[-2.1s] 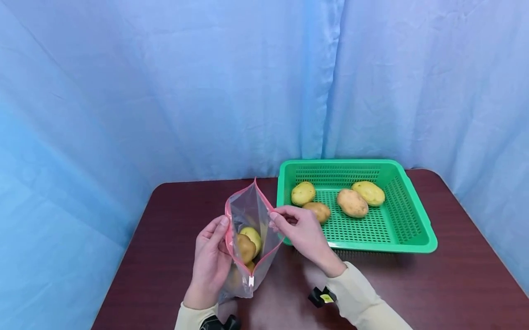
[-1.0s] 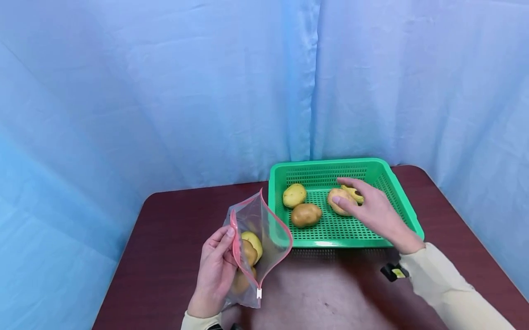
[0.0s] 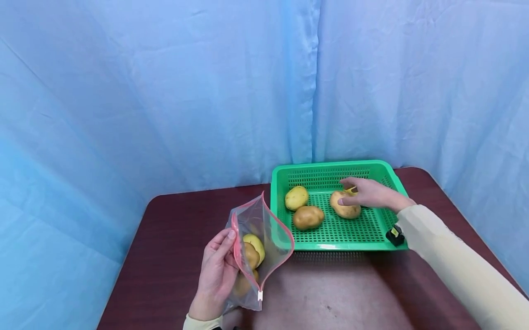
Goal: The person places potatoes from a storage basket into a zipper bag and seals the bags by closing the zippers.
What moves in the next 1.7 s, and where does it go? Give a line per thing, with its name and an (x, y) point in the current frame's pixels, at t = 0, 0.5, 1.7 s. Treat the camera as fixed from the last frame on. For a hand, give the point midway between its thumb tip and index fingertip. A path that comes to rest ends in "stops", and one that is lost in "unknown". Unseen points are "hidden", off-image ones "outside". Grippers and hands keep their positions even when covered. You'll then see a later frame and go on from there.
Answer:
pale tan potato: (345, 204) (345, 204) (334, 204)
right hand: (341, 190) (335, 198) (332, 203)

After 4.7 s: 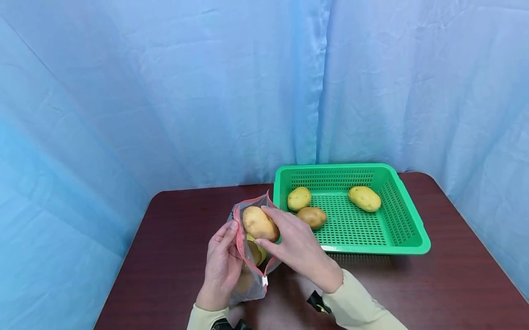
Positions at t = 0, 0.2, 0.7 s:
pale tan potato: (261, 225) (258, 236) (247, 229)
left hand: (243, 221) (240, 220) (223, 219)
right hand: (262, 224) (262, 225) (283, 230)

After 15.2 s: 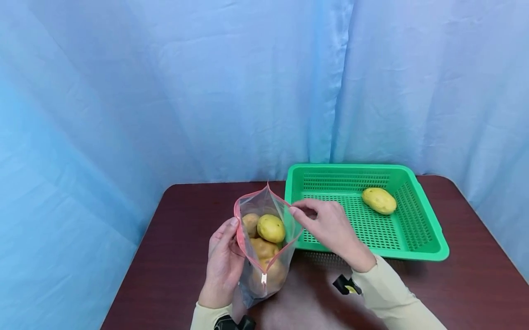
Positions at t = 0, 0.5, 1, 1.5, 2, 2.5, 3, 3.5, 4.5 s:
right hand: (295, 208) (302, 206) (342, 190) (366, 176) (371, 174) (370, 175) (365, 185) (356, 191) (364, 199)

